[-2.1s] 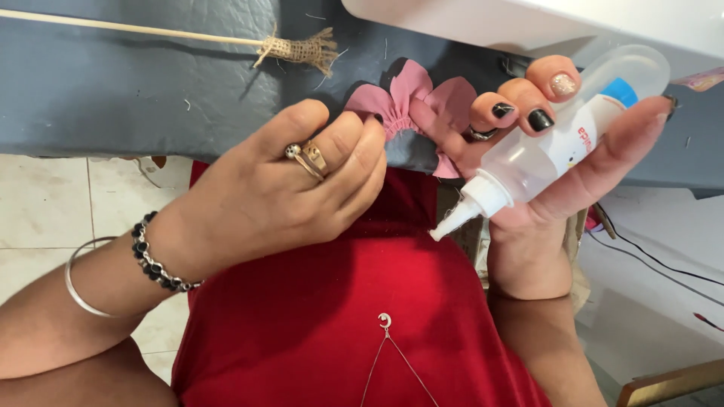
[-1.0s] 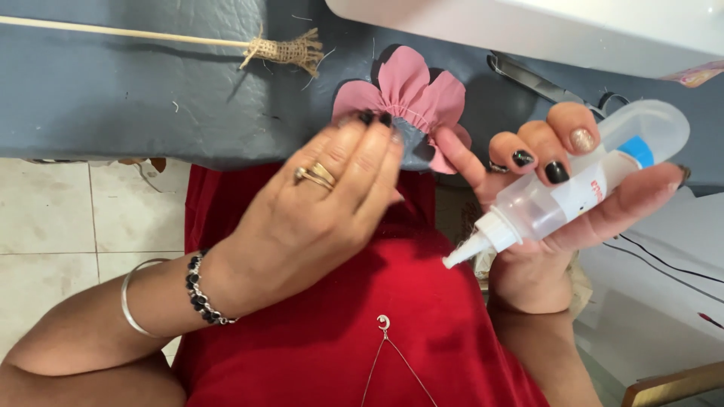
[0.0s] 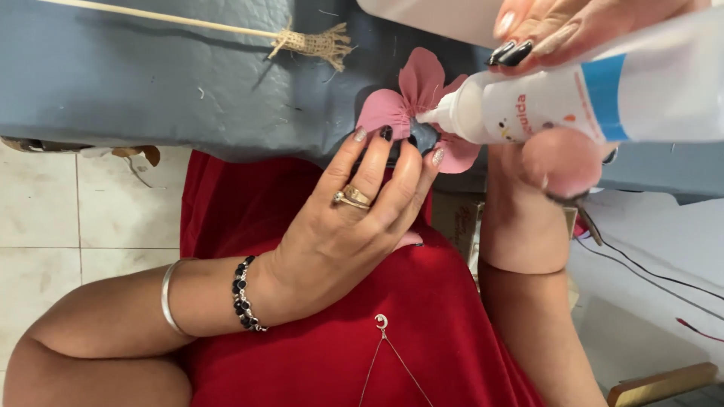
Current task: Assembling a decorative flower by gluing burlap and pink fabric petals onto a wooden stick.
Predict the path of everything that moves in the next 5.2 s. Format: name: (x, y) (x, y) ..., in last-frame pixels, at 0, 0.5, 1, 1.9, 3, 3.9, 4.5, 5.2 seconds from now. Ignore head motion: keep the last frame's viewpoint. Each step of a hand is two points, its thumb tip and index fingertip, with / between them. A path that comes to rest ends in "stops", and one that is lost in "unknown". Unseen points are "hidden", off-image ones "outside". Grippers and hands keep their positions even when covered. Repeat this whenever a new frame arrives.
clear glue bottle with blue-striped label: (583, 102) (569, 100) (549, 116) (549, 106) (546, 110) (586, 106) (584, 126) (599, 163)
right hand: (561, 156)/(656, 102) (486, 102)/(510, 45) (489, 140)/(503, 67) (450, 196)/(471, 92) (446, 188)/(487, 81) (503, 158)/(549, 58) (495, 195)/(532, 95) (547, 234)/(541, 141)

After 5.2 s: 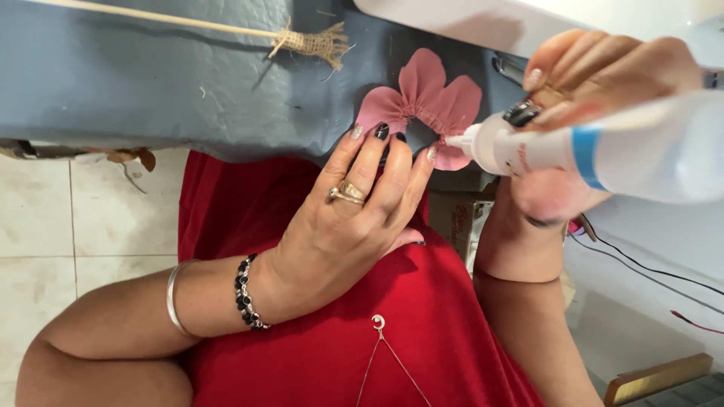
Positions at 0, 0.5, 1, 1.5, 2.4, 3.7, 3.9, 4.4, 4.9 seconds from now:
clear glue bottle with blue-striped label: (588, 153) (589, 146) (599, 142) hidden (670, 179) outside outside outside outside
left hand: (417, 240)/(431, 154) (419, 243)/(427, 160) (417, 244)/(424, 164) (422, 241)/(424, 162) (428, 236)/(427, 163) (442, 243)/(435, 172) (453, 237)/(451, 168) (436, 239)/(446, 174) (433, 241)/(439, 174)
right hand: (541, 223)/(532, 134) (525, 215)/(521, 130) (523, 208)/(518, 134) (512, 217)/(551, 118) (533, 242)/(556, 153) outside outside outside outside

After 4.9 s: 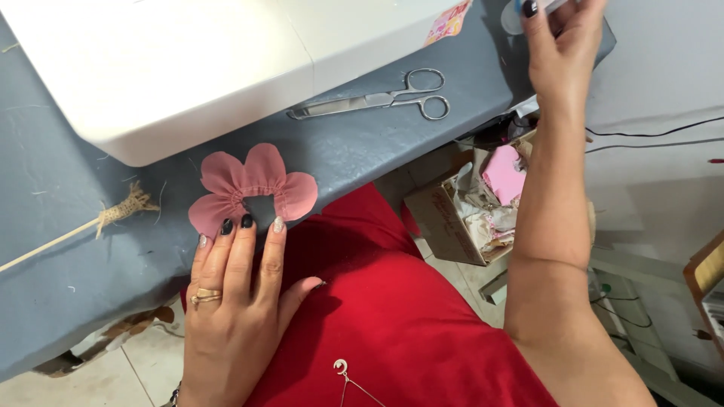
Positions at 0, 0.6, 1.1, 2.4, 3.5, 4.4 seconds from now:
clear glue bottle with blue-striped label: (529, 11) (476, 39) stops
gathered pink fabric petals: (252, 183) (252, 183) (252, 183) (242, 198) (234, 239) (247, 235)
wooden stick with frayed burlap tip: (121, 210) (121, 210) (121, 210) (198, 289) (287, 233) (244, 212)
left hand: (319, 276)/(278, 228) (291, 272)/(245, 233) (259, 279)/(227, 279) (137, 354)/(170, 323) (229, 302)/(201, 294) (196, 302)/(178, 266)
right hand: (532, 1)/outside (511, 51)/(520, 47) (305, 178)/(314, 174) (228, 181)/(188, 183) (154, 248)/(195, 236) (210, 232)/(204, 211)

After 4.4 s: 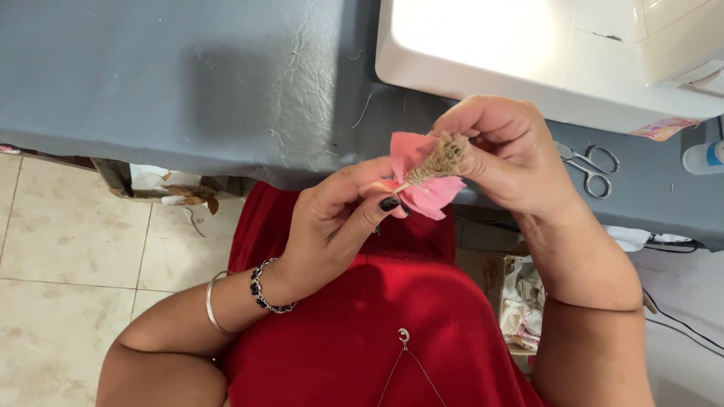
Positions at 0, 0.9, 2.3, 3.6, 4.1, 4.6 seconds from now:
gathered pink fabric petals: (421, 181) (410, 177) (409, 193) (404, 199) (408, 187) (408, 199)
wooden stick with frayed burlap tip: (437, 162) (415, 150) (411, 148) (414, 157) (397, 167) (401, 177)
left hand: (387, 200)/(394, 166) (372, 195)/(381, 164) (359, 191)/(368, 163) (362, 194)/(370, 180) (362, 191)/(367, 178) (371, 196)/(368, 183)
right hand: (451, 156)/(435, 140) (420, 199)/(407, 166) (425, 150)/(414, 140) (403, 181)/(406, 163) (395, 203)/(395, 181) (402, 185)/(403, 181)

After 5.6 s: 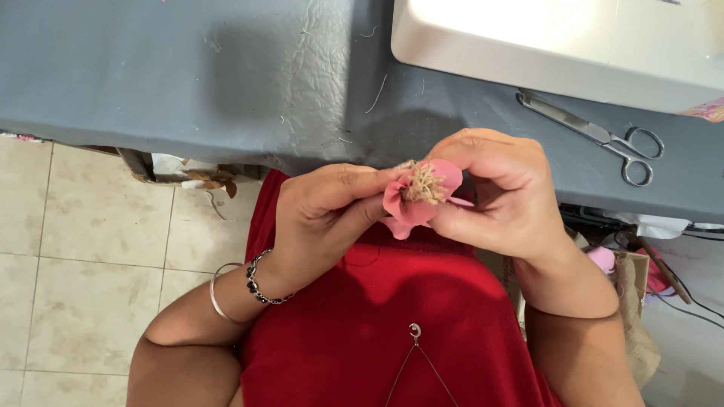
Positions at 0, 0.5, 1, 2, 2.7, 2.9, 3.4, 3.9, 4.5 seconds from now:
gathered pink fabric petals: (416, 201) (414, 188) (417, 193) (422, 203) (419, 207) (418, 207) (434, 216) (440, 215) (436, 212)
wooden stick with frayed burlap tip: (422, 184) (414, 185) (419, 196) (430, 199) (429, 204) (427, 204) (444, 228) (446, 234) (436, 217)
left hand: (394, 199)/(405, 174) (391, 199)/(394, 186) (391, 200)/(392, 187) (394, 197)/(397, 187) (390, 205)/(399, 197) (392, 202)/(401, 194) (408, 216)/(415, 211) (403, 215)/(408, 209) (399, 208)/(404, 198)
right hand: (427, 200)/(422, 191) (423, 182)/(427, 174) (423, 187)/(425, 182) (419, 213)/(418, 181) (445, 218)/(427, 173) (441, 198)/(433, 189) (430, 190)/(437, 187) (441, 185)/(430, 191) (463, 194)/(425, 194)

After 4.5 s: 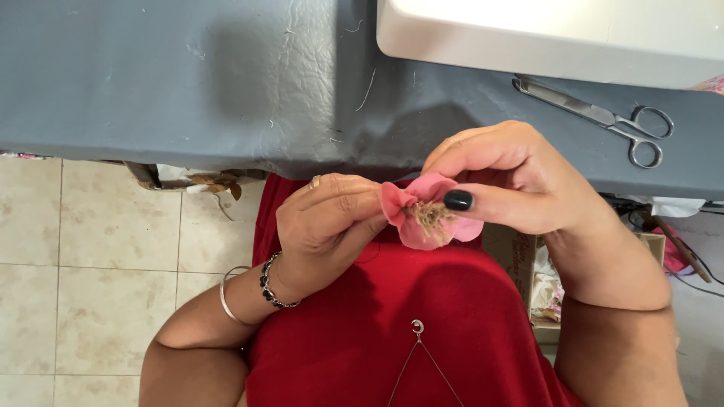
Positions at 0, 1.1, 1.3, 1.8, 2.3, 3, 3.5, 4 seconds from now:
gathered pink fabric petals: (428, 211) (420, 196) (424, 192) (427, 191) (418, 195) (409, 191) (407, 195) (406, 179)
wooden stick with frayed burlap tip: (429, 216) (422, 186) (427, 186) (443, 197) (425, 197) (421, 186) (425, 189) (411, 173)
left hand: (391, 209)/(396, 198) (387, 194)/(386, 192) (392, 195)/(391, 193) (397, 210)/(406, 198) (402, 214)/(401, 213) (398, 203)/(401, 192) (398, 196)/(402, 176) (389, 198)/(392, 180)
right hand: (453, 193)/(416, 194) (457, 234)/(421, 178) (409, 211)/(420, 183) (420, 205)/(422, 183) (429, 244)/(413, 160) (435, 178)/(439, 169) (435, 183)/(435, 183) (447, 192)/(432, 178)

